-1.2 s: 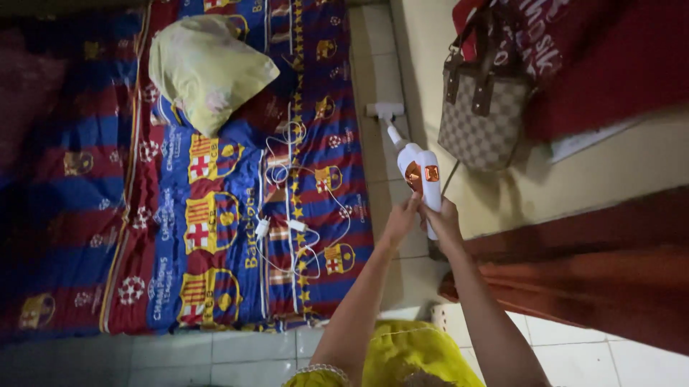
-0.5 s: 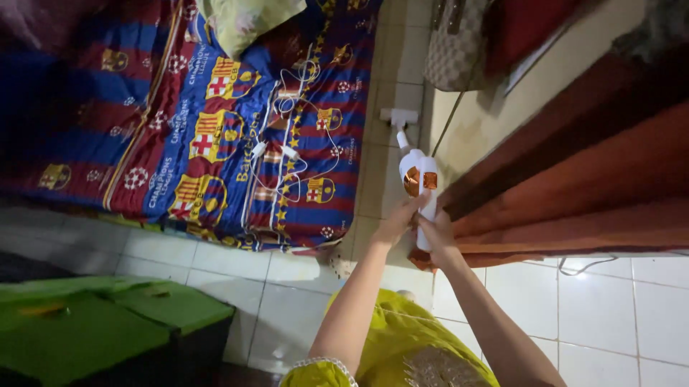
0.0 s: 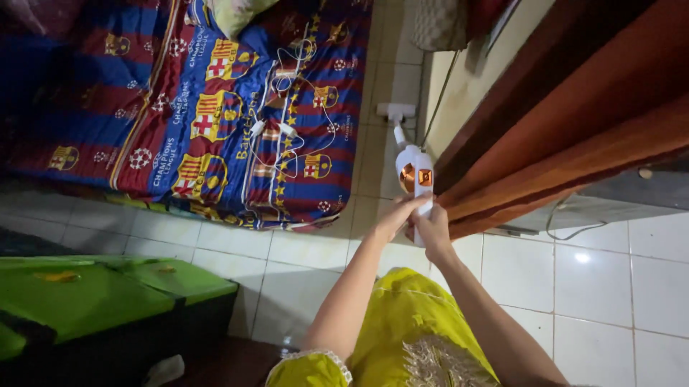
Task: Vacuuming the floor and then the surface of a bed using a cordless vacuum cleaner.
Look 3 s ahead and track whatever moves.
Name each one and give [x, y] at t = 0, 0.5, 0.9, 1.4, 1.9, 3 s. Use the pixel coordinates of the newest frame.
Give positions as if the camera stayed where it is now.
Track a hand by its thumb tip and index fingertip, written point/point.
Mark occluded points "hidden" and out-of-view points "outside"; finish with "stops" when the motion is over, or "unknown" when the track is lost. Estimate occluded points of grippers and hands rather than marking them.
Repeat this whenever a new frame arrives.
white cordless vacuum cleaner: [413, 170] [431, 186] [457, 232] [477, 297] [522, 386] outside
left hand: [427, 196]/[431, 200] [447, 207]/[450, 209] [474, 257]/[469, 255] [494, 322]/[488, 316] outside outside
right hand: [413, 212]/[413, 212] [428, 226]/[430, 225] [452, 276]/[450, 270] [475, 343]/[473, 338] outside outside

